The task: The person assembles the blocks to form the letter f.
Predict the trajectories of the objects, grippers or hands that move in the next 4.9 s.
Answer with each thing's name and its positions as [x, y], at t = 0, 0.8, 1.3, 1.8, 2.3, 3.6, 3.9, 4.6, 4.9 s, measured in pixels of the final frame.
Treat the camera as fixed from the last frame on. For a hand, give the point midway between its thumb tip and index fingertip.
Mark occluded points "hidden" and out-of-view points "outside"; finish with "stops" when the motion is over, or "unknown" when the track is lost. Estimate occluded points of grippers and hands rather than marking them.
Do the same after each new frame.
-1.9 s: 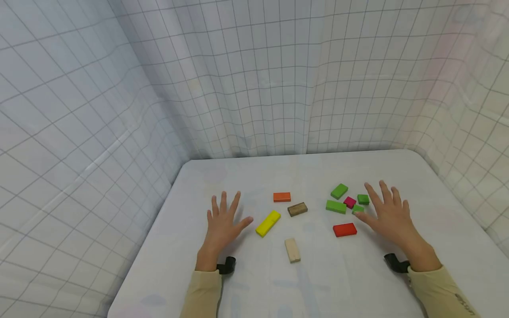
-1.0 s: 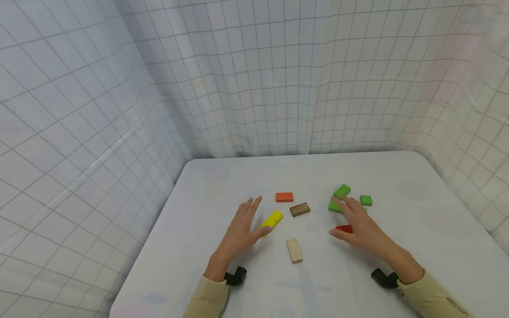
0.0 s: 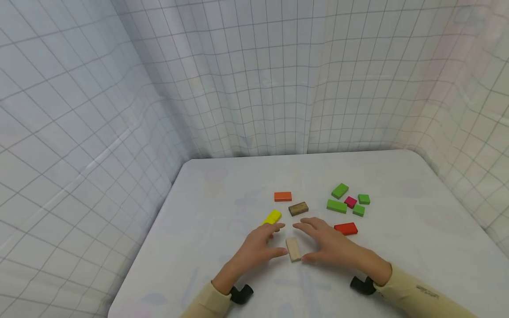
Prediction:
left hand: [278, 237] [281, 249] [284, 248] [288, 242] [289, 242] [279, 223] [273, 220] [265, 222] [264, 224]

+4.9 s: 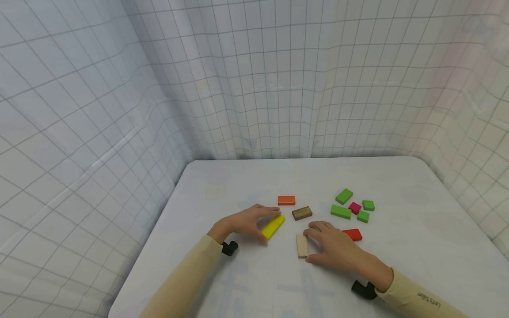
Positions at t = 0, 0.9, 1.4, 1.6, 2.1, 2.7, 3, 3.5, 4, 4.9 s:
long yellow block: [273, 227] [274, 228] [277, 226] [279, 225] [284, 224] [292, 221] [298, 221] stops
left hand: [267, 227] [269, 228] [272, 227] [274, 225] [279, 223] [288, 221] [293, 221] stops

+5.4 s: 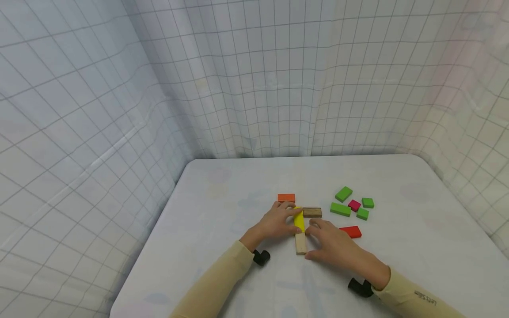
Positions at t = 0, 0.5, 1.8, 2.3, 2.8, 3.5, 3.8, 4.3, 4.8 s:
dark brown wooden block: [313, 212] [313, 212] [313, 212] [312, 213] [311, 214] [312, 213] [311, 211] [311, 207] [311, 201]
left hand: [294, 219] [294, 219] [293, 236] stops
right hand: [297, 247] [299, 238] [306, 209] [307, 214] [309, 215] [305, 212] [301, 211] [303, 205] [304, 196]

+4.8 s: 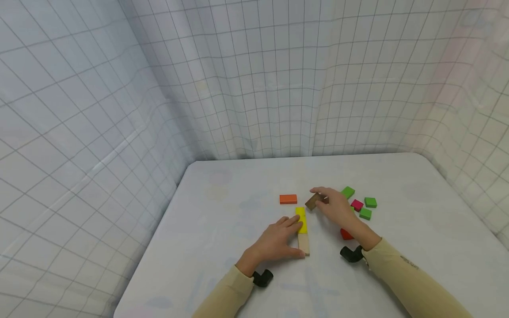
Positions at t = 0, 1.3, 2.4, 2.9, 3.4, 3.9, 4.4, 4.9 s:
dark brown wooden block: [313, 201] [306, 196] [301, 199] stops
right hand: [305, 197] [297, 189] [288, 197] stops

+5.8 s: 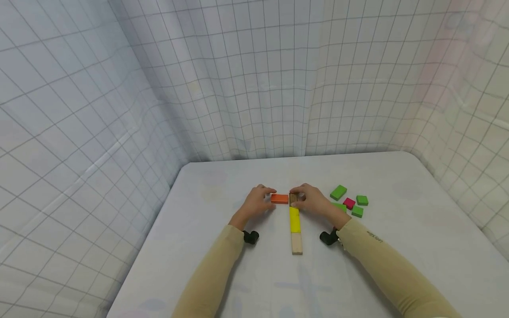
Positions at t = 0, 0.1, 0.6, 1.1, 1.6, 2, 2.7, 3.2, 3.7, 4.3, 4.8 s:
left hand: [268, 199] [268, 199] [269, 200] [269, 198] [270, 197] [270, 196] [280, 205] [289, 216] unknown
right hand: [282, 199] [283, 199] [283, 198] [282, 199] [283, 199] [283, 198] [300, 198] [315, 212] [327, 233] [334, 235] [332, 230]

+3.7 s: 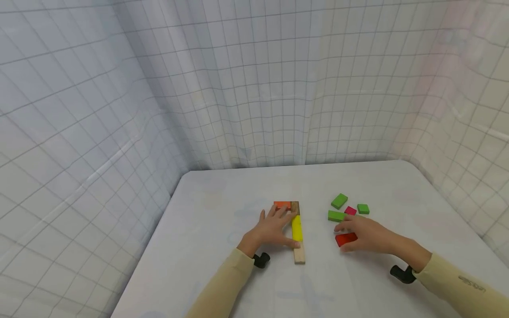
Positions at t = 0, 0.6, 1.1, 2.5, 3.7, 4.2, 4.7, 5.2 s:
red rectangular block: [346, 238] [348, 240] [345, 235] [317, 207] [307, 204] stops
right hand: [329, 241] [336, 242] [333, 238] [307, 209] [297, 205] [297, 205] [296, 205] [304, 195]

